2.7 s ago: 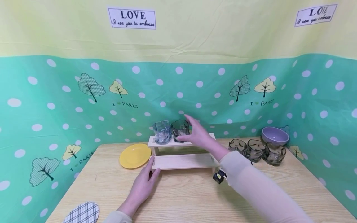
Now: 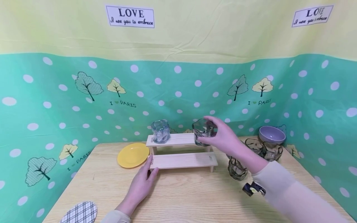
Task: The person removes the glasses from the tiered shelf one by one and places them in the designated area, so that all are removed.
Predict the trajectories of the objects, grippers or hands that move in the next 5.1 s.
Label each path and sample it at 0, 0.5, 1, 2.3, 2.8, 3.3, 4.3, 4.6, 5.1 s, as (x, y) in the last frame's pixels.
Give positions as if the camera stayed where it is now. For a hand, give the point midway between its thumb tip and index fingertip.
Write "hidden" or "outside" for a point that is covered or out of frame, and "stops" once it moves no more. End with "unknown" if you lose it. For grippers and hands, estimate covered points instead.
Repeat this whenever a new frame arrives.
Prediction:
smoky gray faceted glass: (204, 132) (226, 135) (248, 142) (264, 162) (263, 166) (262, 167) stops
right hand: (199, 127) (222, 130) (243, 136) (262, 159) (261, 162) (259, 163) (260, 155) (251, 144) (233, 132)

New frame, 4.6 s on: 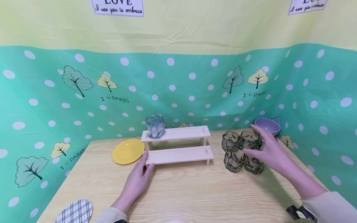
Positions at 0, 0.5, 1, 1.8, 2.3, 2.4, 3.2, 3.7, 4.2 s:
right hand: (247, 137) (228, 126) (206, 118) (174, 118) (158, 119) (156, 119) (151, 122) (150, 123) (153, 122)

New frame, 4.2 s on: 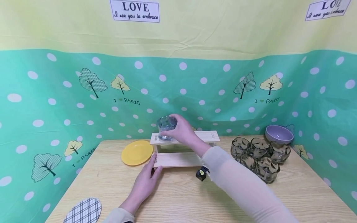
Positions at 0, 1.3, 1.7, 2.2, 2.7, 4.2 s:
blue tinted glass: (167, 128) (206, 131) (225, 136) (247, 141) (270, 146) (297, 169)
right hand: (163, 125) (203, 129) (222, 132) (244, 136) (267, 142) (300, 163)

